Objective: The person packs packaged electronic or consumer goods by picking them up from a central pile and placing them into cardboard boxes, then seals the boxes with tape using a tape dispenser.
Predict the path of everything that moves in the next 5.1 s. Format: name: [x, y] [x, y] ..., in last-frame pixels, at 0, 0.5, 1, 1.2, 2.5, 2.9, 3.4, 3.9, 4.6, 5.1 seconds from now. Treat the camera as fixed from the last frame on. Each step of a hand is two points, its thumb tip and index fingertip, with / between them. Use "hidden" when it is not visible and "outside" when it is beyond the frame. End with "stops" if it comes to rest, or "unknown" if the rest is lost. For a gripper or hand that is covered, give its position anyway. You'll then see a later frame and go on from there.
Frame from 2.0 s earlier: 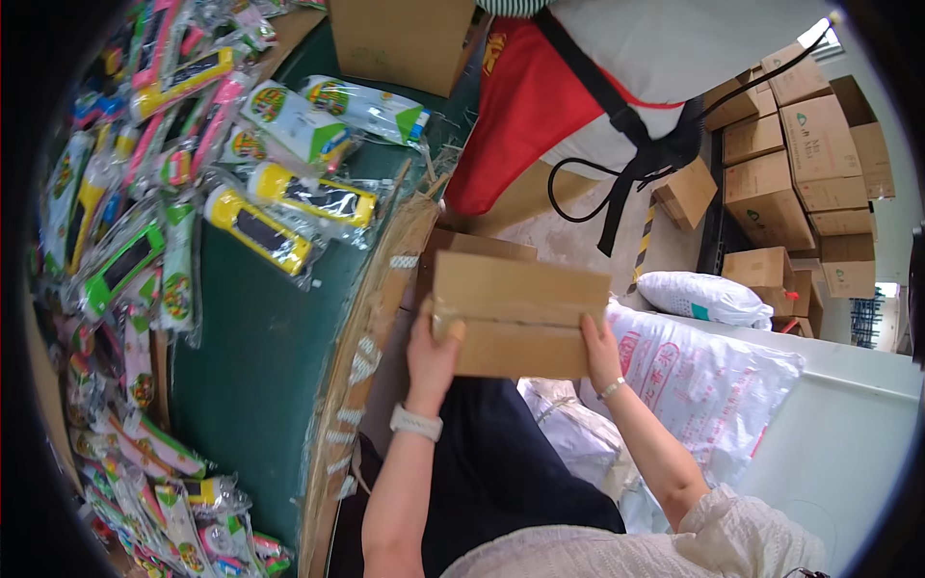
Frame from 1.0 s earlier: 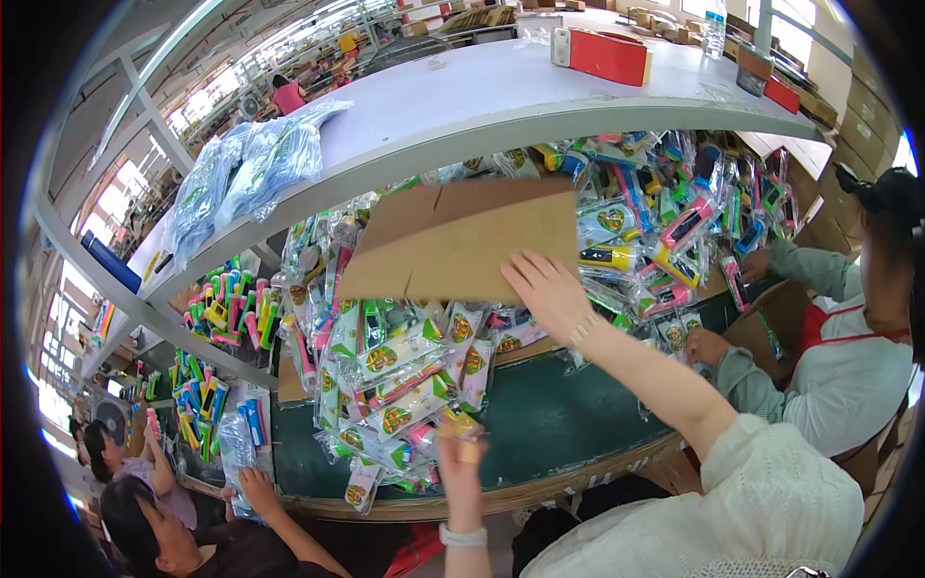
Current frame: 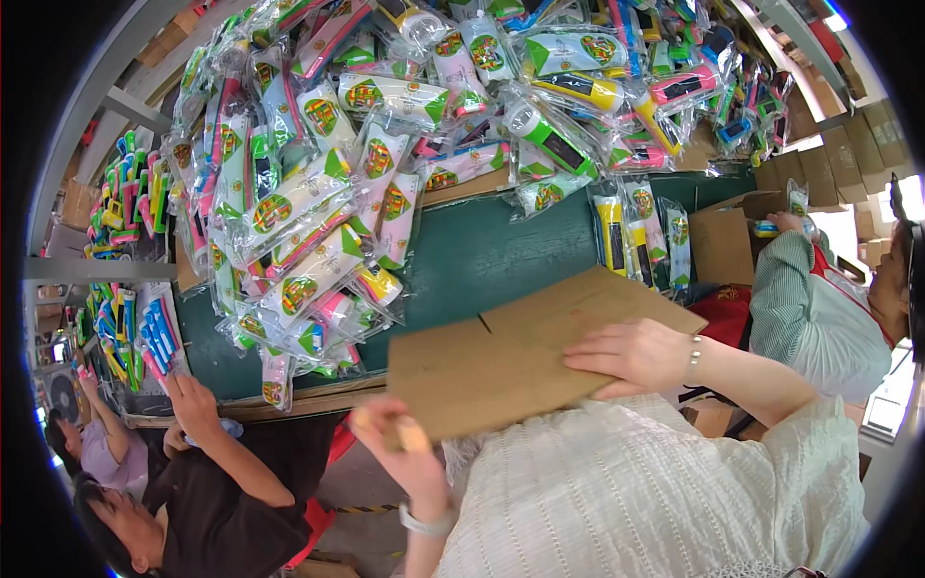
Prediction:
folding brown cardboard carton: [528, 354] [509, 351] [492, 350] [507, 357] [504, 308] [501, 323] [500, 324] [494, 318] [499, 312] [491, 309]
left hand: [412, 417]/[387, 405] [407, 414]/[340, 372] [402, 396]/[365, 357] [411, 408]/[367, 364] [455, 342]/[378, 298] [412, 318]/[388, 291] [421, 326]/[365, 298] [431, 313]/[377, 288] [435, 311]/[385, 283] [441, 312]/[391, 287]
right hand: [606, 406]/[577, 362] [536, 289]/[561, 278] [581, 368]/[566, 337] [570, 332]/[570, 310] [589, 246]/[585, 200] [576, 337]/[556, 294] [577, 336]/[558, 288] [575, 263]/[577, 229] unknown

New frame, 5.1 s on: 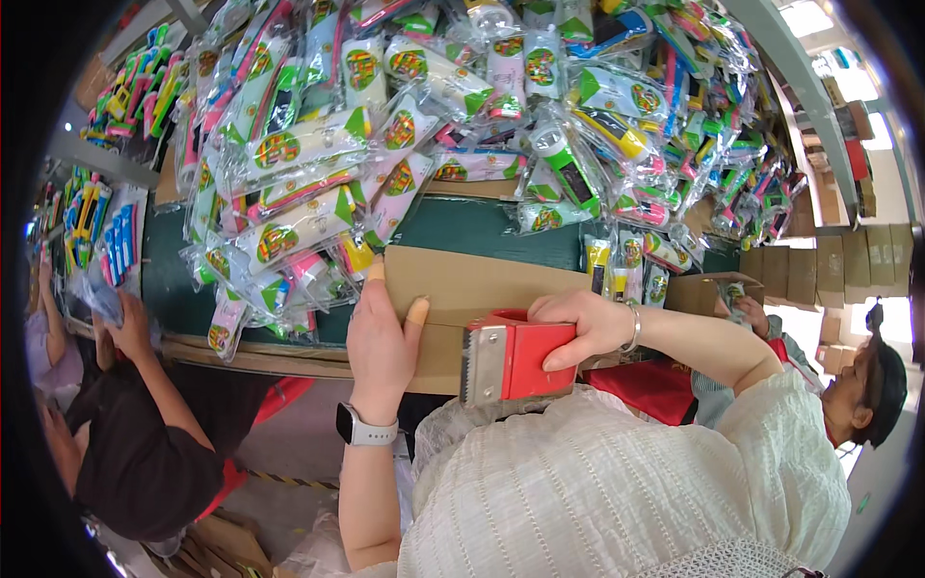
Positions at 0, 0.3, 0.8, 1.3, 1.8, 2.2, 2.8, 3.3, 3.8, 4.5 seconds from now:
folding brown cardboard carton: [470, 311] [463, 312] [463, 312] [474, 327] [507, 324] [521, 323] [461, 323] [490, 317] [513, 293] [510, 297]
red tape dispenser: [517, 360] [521, 350] [535, 344] [535, 347] [687, 339] [615, 337] [681, 255] hidden hidden hidden
bagged green flashlight: [568, 171] [568, 171] [568, 171] [568, 171] [568, 171] [568, 171] [568, 171] [568, 171] [544, 184] [516, 201]
left hand: [419, 300]/[377, 261] [425, 334]/[453, 340] [337, 308]/[344, 310] [354, 282]/[358, 252] [407, 276]/[407, 241] [425, 273]/[411, 235] [563, 374]/[544, 365] [383, 301]/[396, 295] [301, 336]/[325, 304] [321, 170]/[310, 121]
right hand: [549, 372]/[538, 345] [548, 363]/[533, 337] [553, 358]/[564, 345] [551, 359]/[562, 348] [704, 345]/[716, 332] [613, 344]/[638, 332] [678, 282]/[702, 277] unknown

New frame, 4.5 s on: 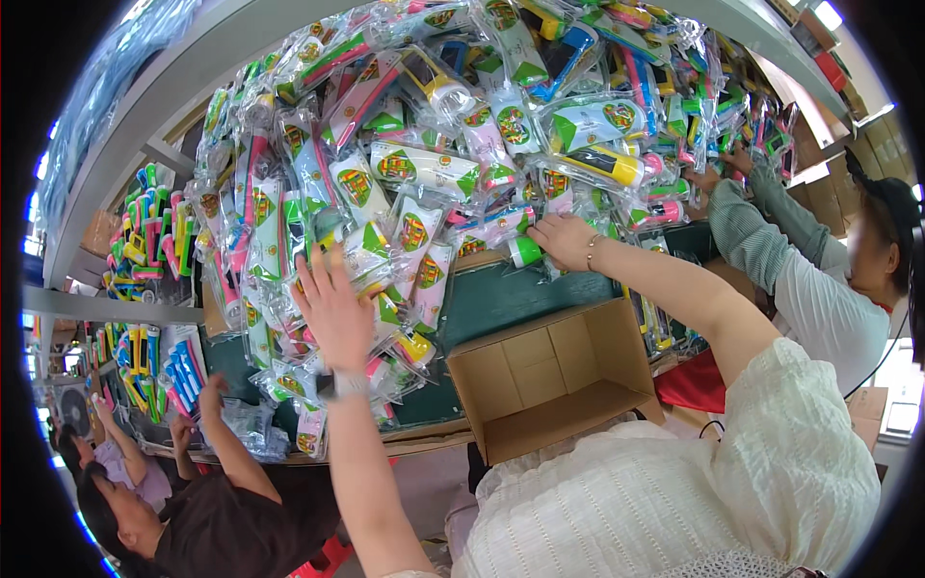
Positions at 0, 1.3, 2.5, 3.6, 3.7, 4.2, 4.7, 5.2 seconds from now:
bagged green flashlight: [538, 247] [454, 368] stops
bagged pink and yellow flashlights: [347, 263] [543, 365] [477, 356] stops
bagged pink and yellow flashlights: hidden [353, 341] [531, 412] [501, 362] [501, 350] [511, 355] [500, 345] [496, 349]
bagged pink and yellow flashlights: [412, 243] [412, 243] [412, 243] [412, 243] [412, 243] [412, 243] [412, 243] [463, 290]
left hand: [355, 283]/[328, 247] [367, 356]/[331, 328] [438, 396]/[412, 353] [483, 402]/[471, 380] [497, 399]/[492, 387] [497, 419]/[493, 377] [541, 383]/[533, 362] [527, 393]/[523, 362]
right hand: [552, 260]/[533, 233] [555, 395]/[533, 350] [533, 402]/[511, 380] [491, 353]/[511, 349] [487, 352]/[508, 342] [487, 350]/[507, 334] [448, 288]/[456, 274] [506, 312]/[490, 262]

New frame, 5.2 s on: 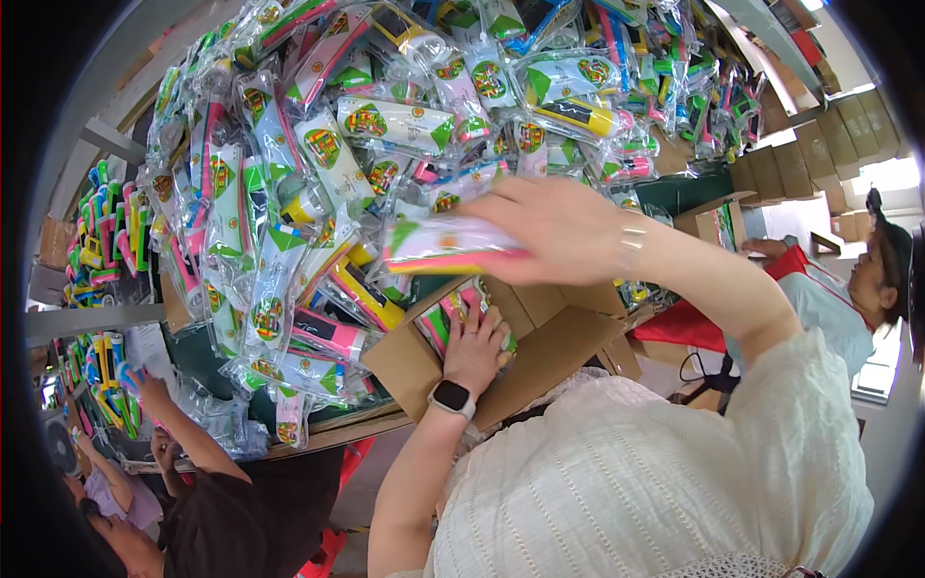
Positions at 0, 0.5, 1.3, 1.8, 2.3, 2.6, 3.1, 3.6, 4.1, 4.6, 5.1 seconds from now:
bagged pink and yellow flashlights: [451, 246] [506, 307] [504, 298] [494, 293] [496, 295] [491, 300] [488, 295] [478, 314] stops
bagged green flashlight: [403, 247] [403, 247] [403, 247] [395, 270] [567, 318] [552, 315] [527, 291] [512, 287] [509, 285] [505, 283] [505, 277]
bagged blue and pink flashlights: [465, 189] [465, 189] [465, 189] [465, 189] [465, 189] [465, 189] [465, 189] [457, 190] [522, 279] [545, 301] [534, 279]
left hand: [509, 355]/[502, 323] [500, 359]/[497, 324] [498, 348]/[499, 321] [535, 340]/[525, 327] [528, 343]/[532, 325] [520, 339]/[521, 327] [519, 344]/[522, 321] [548, 327]/[541, 314] [542, 325]/[545, 298] [524, 331]/[532, 311] [527, 325]/[540, 300]
right hand: [496, 267]/[475, 215] [493, 295]/[507, 283] [512, 320]/[523, 301] [398, 268]/[388, 267] [542, 334]/[539, 318] [556, 334]/[549, 333] [523, 294]/[542, 287] [498, 205]/[499, 201] [536, 290]/[481, 238] [552, 315]/[536, 303] [551, 323]/[555, 319]

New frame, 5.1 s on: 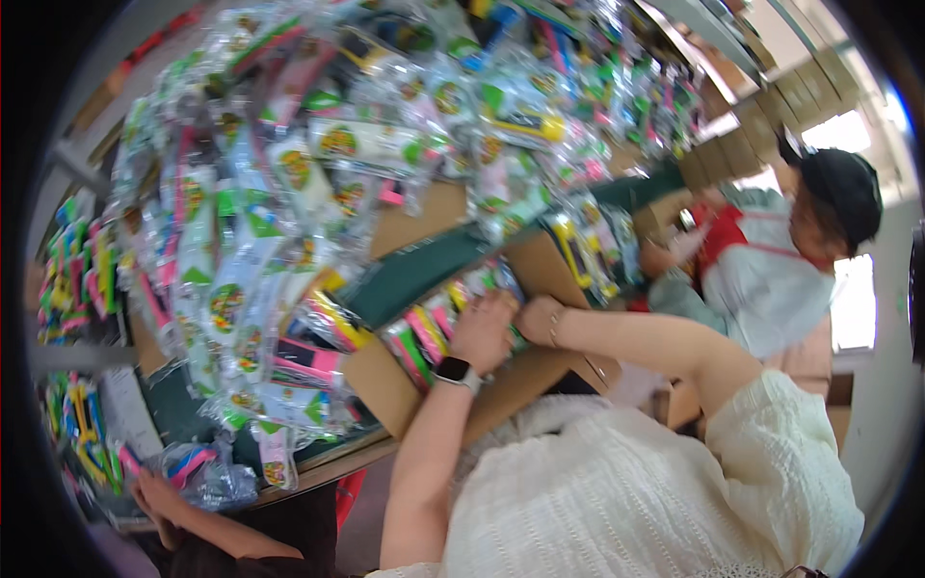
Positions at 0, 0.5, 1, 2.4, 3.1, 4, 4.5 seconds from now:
bagged green flashlight: [483, 286] [502, 303] stops
bagged pink and blue flashlights: [240, 275] [258, 266] [502, 343] [442, 371] [422, 354] stops
bagged pink and blue flashlights: [257, 332] [264, 338] [279, 346] [386, 394] [472, 350] [457, 344] [442, 336]
left hand: [508, 335]/[517, 309] [314, 338]/[285, 321] [310, 361]/[294, 348] [424, 401]/[396, 374] [432, 398]/[401, 370] [430, 411]/[407, 379] [452, 387]/[428, 355]
right hand: [530, 332]/[533, 327] [275, 281]/[243, 261] [466, 359]/[474, 358] [439, 381]/[444, 353] [477, 363]/[453, 358] [448, 345]/[463, 331] [450, 330]/[483, 324]

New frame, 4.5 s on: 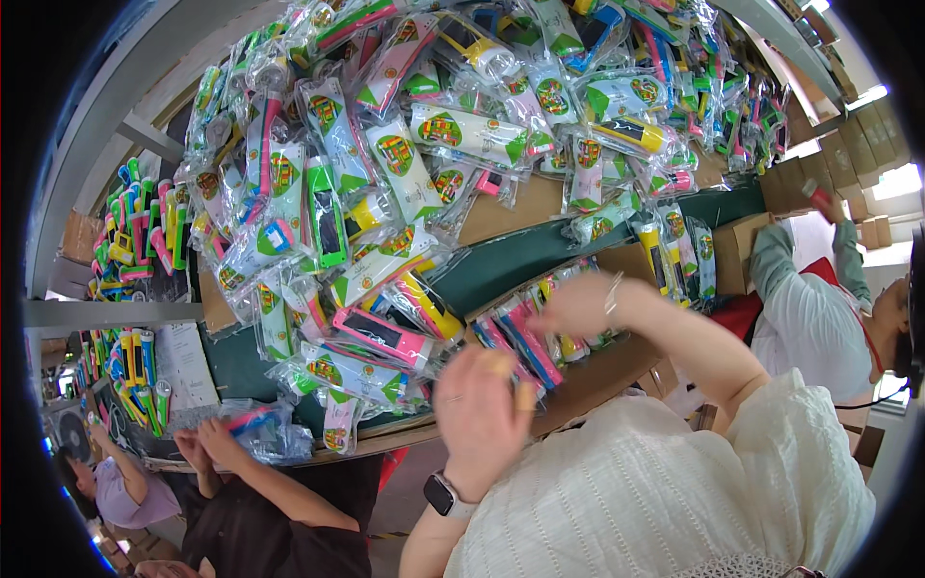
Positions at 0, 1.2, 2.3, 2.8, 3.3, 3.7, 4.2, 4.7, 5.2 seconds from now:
bagged yellow and pink flashlights: [383, 263] [544, 309] [554, 323] [570, 315] [549, 310] [555, 306] stops
bagged yellow flashlight: [426, 305] [426, 305] [426, 305] [426, 305] [426, 305] [427, 292] [601, 305] [585, 290] [595, 285]
left hand: [528, 385]/[511, 354] [550, 392]/[553, 362] [558, 390]/[572, 360] [555, 393]/[570, 364] [588, 360]/[591, 339] [606, 354]/[606, 326] [586, 360]/[590, 347] [599, 350]/[605, 334] [611, 346]/[618, 320]
right hand: [532, 326]/[563, 323] [525, 331]/[553, 304] [581, 318]/[563, 323] [558, 299]/[560, 294] [541, 298]/[562, 290] [414, 297]/[423, 279] [584, 307]/[601, 291] [585, 292]/[579, 286] [387, 340]/[395, 327]

